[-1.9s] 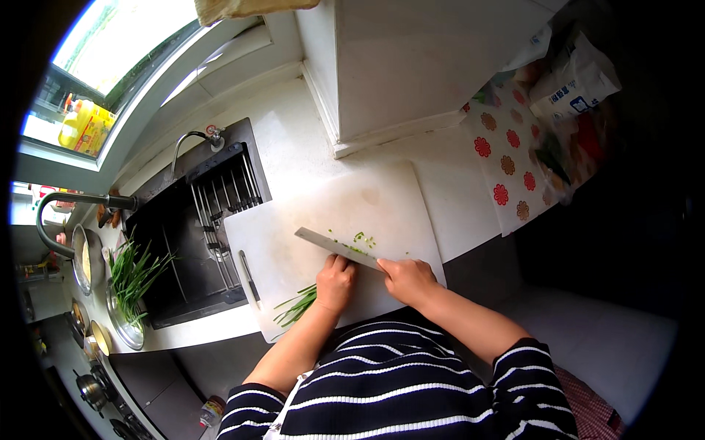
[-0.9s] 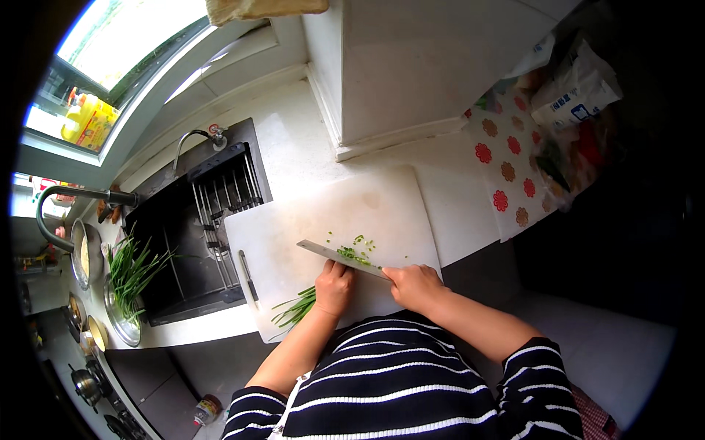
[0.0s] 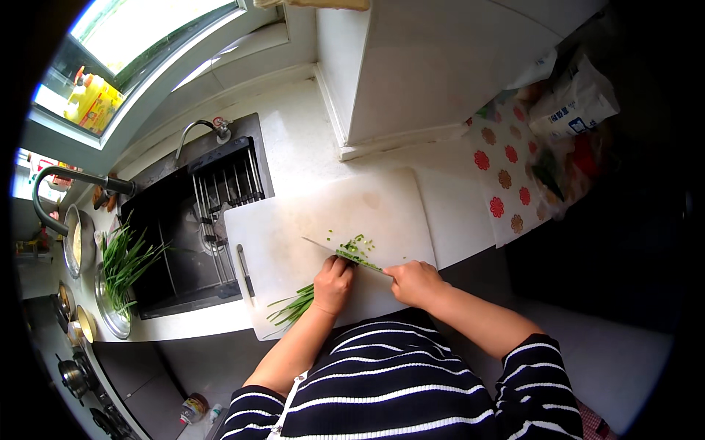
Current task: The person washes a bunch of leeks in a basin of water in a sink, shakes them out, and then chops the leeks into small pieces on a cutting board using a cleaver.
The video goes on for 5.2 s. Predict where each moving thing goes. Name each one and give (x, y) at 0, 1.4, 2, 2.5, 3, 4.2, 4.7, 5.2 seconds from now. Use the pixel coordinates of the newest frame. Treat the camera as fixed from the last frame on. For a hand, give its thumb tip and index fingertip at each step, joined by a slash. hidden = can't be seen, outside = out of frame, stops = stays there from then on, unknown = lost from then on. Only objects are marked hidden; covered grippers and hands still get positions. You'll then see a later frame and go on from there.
steel cleaver: (346, 255) (331, 258) (325, 249) (340, 257) (337, 244) (341, 263) (324, 254) (346, 249)
left hand: (349, 271)/(354, 263) (347, 276)/(350, 267) (348, 275)/(351, 270) (348, 272)/(350, 270) (348, 275)/(350, 270) (347, 276)/(348, 269) (345, 278)/(348, 272) (349, 280)/(342, 271)
right hand: (396, 280)/(385, 274) (385, 283)/(379, 279) (374, 275)/(366, 268) (392, 287)/(383, 279) (377, 272)/(367, 264) (392, 288)/(383, 280) (373, 279)/(365, 271) (390, 282)/(380, 272)

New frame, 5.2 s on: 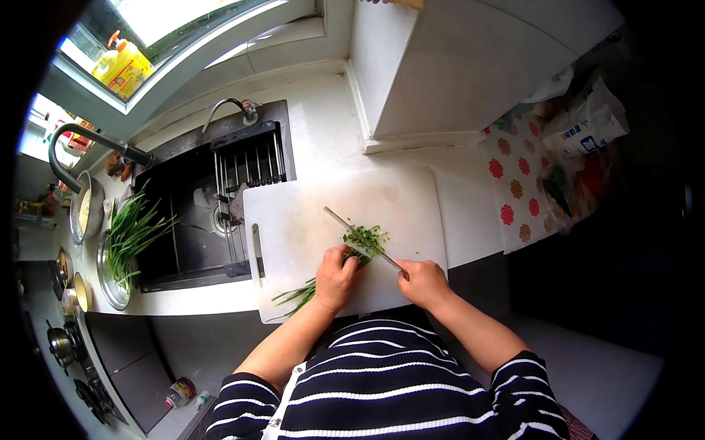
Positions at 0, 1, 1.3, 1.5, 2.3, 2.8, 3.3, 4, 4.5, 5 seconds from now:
steel cleaver: (361, 238) (350, 251) (349, 249) (354, 245) (349, 246) (348, 244) (352, 247) (350, 257) (333, 246) (350, 258)
right hand: (401, 273)/(393, 264) (394, 283)/(388, 276) (394, 281)/(387, 273) (397, 280)/(389, 270) (392, 277)/(385, 270) (387, 278)/(381, 270) (388, 279)/(381, 271) (398, 288)/(392, 281) (381, 276)/(376, 271) (399, 288)/(393, 283)

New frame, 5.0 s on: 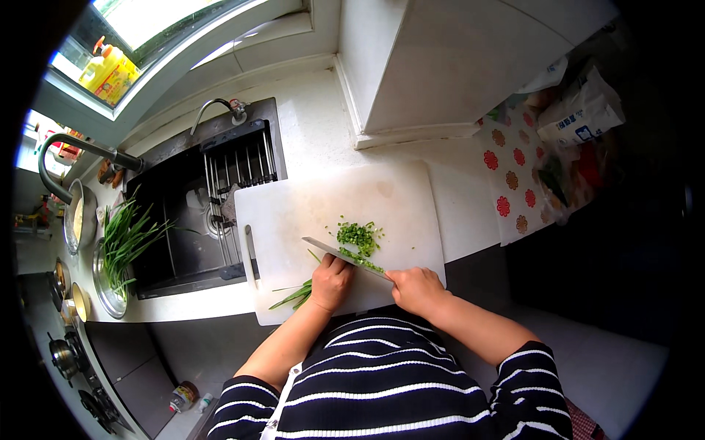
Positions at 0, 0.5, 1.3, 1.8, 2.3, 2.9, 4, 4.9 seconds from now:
steel cleaver: (345, 256) (325, 243) (336, 253) (333, 250) (325, 249) (338, 259) stops
right hand: (396, 285)/(389, 280) (373, 269)/(366, 264) (385, 279)/(379, 275) (382, 277)/(375, 269) (373, 274)/(368, 271) (391, 284)/(382, 278) (384, 284)/(377, 280) (385, 282)/(378, 275)

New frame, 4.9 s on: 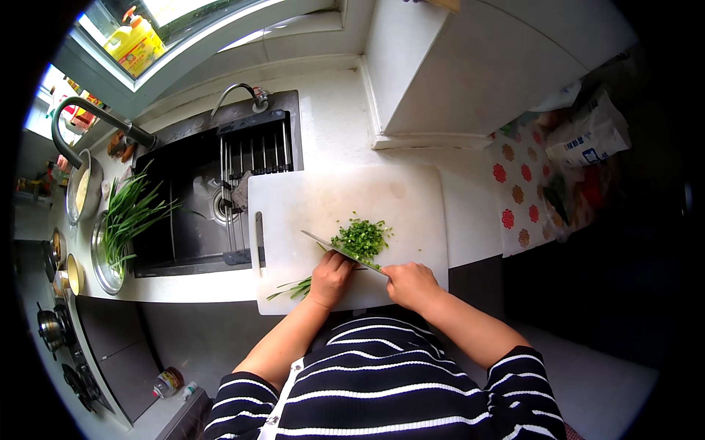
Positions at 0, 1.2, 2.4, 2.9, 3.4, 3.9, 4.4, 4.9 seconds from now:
steel cleaver: (343, 252) (350, 240) (354, 243) (347, 250) (344, 246) (345, 246) (338, 253) (341, 250)
bunch of green leeks: (308, 284) (337, 273) (342, 270) (340, 271) (344, 272) (345, 269) (307, 286) (306, 288)
left hand: (353, 265)/(353, 259) (342, 260)/(323, 242) (344, 269)/(337, 267) (350, 272)/(340, 262) (343, 266)/(337, 260) (352, 271)/(344, 255) (349, 269)/(347, 258) (343, 272)/(344, 269)

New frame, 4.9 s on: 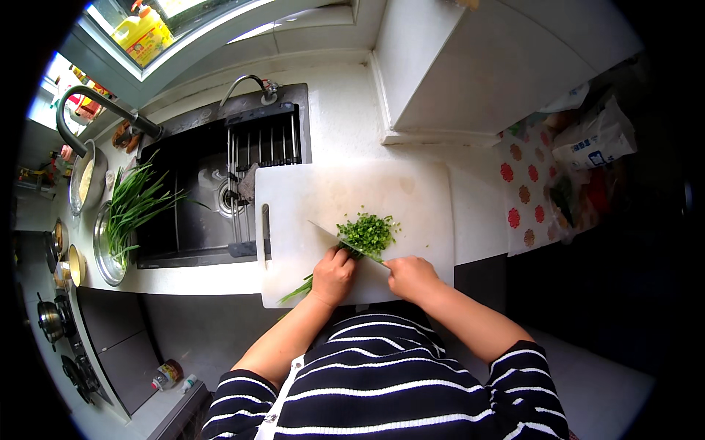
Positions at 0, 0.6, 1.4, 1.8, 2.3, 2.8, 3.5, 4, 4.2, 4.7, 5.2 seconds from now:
steel cleaver: (347, 244) (344, 243) (338, 236) (346, 249) (344, 231) (340, 246) (341, 250) (328, 244) (325, 241) (337, 244) (327, 243)
right hand: (393, 275)/(386, 269) (390, 276)/(383, 268) (381, 267)/(375, 261) (394, 280)/(389, 274) (385, 266)/(380, 261) (387, 277)/(382, 272) (387, 280)/(380, 273) (374, 273)/(368, 266) (368, 269)/(362, 264) (384, 273)/(379, 268) (371, 271)/(366, 266)

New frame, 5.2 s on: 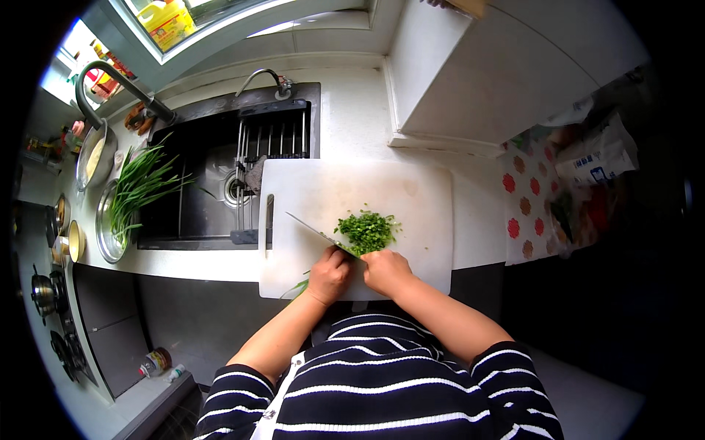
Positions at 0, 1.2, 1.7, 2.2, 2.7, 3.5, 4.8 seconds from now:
steel cleaver: (328, 238) (328, 226) (335, 246) (319, 238) (339, 243) (326, 232) (345, 248)
right hand: (369, 269)/(365, 263) (364, 257)/(361, 256) (379, 277)/(374, 272) (362, 266)/(360, 263) (384, 274)/(379, 270) (363, 263)/(359, 258) (387, 278)/(383, 273)

